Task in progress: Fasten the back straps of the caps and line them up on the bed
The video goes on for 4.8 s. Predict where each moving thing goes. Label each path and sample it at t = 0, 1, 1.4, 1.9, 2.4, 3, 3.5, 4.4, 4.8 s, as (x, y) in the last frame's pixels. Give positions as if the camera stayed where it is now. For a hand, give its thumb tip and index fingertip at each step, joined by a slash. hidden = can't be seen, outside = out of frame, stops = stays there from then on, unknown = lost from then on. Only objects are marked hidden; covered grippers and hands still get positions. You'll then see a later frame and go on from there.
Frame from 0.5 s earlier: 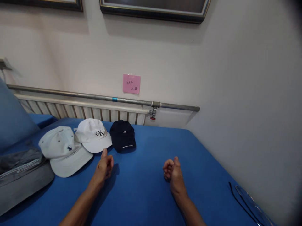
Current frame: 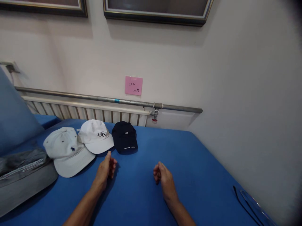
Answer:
dark navy baseball cap: (125, 137) (125, 136) (123, 148) (119, 162) (145, 199) (136, 194) (142, 188) (139, 185) (140, 186)
left hand: (112, 150)/(116, 162) (115, 150)/(119, 158) (108, 151)/(117, 152) (100, 153)/(108, 155) (127, 196)/(136, 198) (121, 175)/(129, 173) (136, 191)/(143, 183) (134, 186)/(139, 182) (134, 192)/(135, 194)
right hand: (159, 161)/(154, 170) (133, 144)/(135, 149) (142, 161)/(144, 162) (147, 178)/(147, 179) unknown

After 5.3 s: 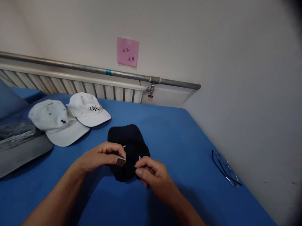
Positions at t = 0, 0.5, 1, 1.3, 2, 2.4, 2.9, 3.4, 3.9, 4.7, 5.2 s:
dark navy baseball cap: (129, 149) (130, 150) (129, 149) (130, 149) (130, 149) (130, 149) (130, 149) (130, 151) (131, 151) (130, 152) (129, 156)
left hand: (122, 162)/(123, 162) (126, 161)/(127, 162) (127, 162)/(127, 163) (127, 163)/(127, 163) (130, 166)/(128, 166) (131, 164)/(129, 165) (131, 164)/(130, 165) (130, 161)/(128, 160) (130, 163)/(127, 163) (125, 152)/(121, 155) (126, 155)/(121, 157)
right hand: (137, 169)/(136, 171) (136, 165)/(137, 167) (135, 165)/(136, 166) (135, 167)/(136, 167) (134, 168)/(134, 169) (138, 171)/(136, 166) (140, 171)/(140, 163) (139, 173)/(138, 162) (140, 170)/(138, 166) (152, 164)/(144, 154) (152, 164)/(144, 160)

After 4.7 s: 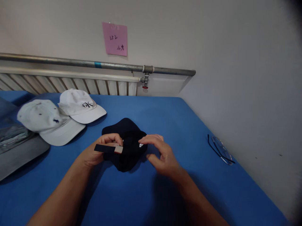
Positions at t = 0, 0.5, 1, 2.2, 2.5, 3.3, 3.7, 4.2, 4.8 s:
dark navy baseball cap: (126, 143) (125, 147) (125, 150) (128, 147) (129, 147) (127, 149) stops
left hand: (121, 144)/(117, 147) (122, 146)/(118, 149) (121, 144)/(117, 149) (114, 184)/(128, 153) (127, 161)/(122, 156) (125, 164)/(118, 164) (124, 165)/(118, 166) (120, 170)/(117, 168) (118, 173)/(114, 173)
right hand: (149, 153)/(140, 144) (149, 153)/(141, 149) (148, 151)/(138, 150) (130, 166)/(131, 157) (129, 166)/(132, 161) (132, 167)/(127, 163) (128, 170)/(129, 175) (126, 172)/(129, 179) (125, 171)/(131, 178)

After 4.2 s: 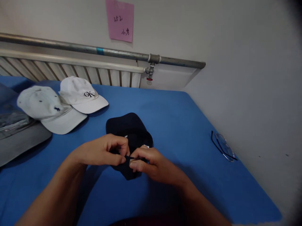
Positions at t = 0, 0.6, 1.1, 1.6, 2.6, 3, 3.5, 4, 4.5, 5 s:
left hand: (124, 161)/(121, 159) (122, 164)/(118, 164) (125, 163)/(120, 162) (120, 158)/(123, 150) (120, 165)/(123, 165) (122, 171)/(124, 172) (130, 153)/(139, 149) (129, 153)/(138, 141) (134, 149)/(136, 139) (135, 149)/(137, 140)
right hand: (130, 163)/(133, 170) (129, 162)/(134, 169) (130, 159)/(133, 167) (135, 150)/(139, 158) (134, 160)/(134, 160) (133, 167)/(133, 166) (139, 159)/(139, 160) (144, 155)/(145, 158) stops

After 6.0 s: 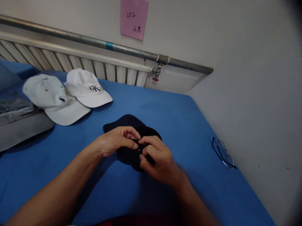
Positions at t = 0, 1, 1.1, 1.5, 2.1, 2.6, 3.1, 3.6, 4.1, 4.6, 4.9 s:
dark navy baseball cap: (133, 141) (133, 142) (133, 142) (133, 142) (133, 142) (134, 143) (135, 143) (135, 143) (136, 143) (136, 143) (135, 148)
left hand: (138, 147)/(140, 139) (139, 145)/(141, 137) (139, 145)/(141, 138) (139, 145)/(141, 138) (141, 147)/(143, 141) (140, 147)/(141, 141) (139, 152)/(144, 141) (138, 153)/(143, 148) (140, 152)/(142, 147) (144, 156)/(139, 157) (139, 153)/(135, 155)
right hand: (143, 154)/(143, 159) (144, 149)/(146, 148) (143, 150)/(146, 149) (145, 151)/(148, 149) (143, 149)/(146, 151) (151, 150)/(147, 144) (152, 149)/(144, 146) (154, 150)/(145, 148) (157, 147)/(151, 146) (153, 150)/(150, 146) (160, 152)/(158, 147)

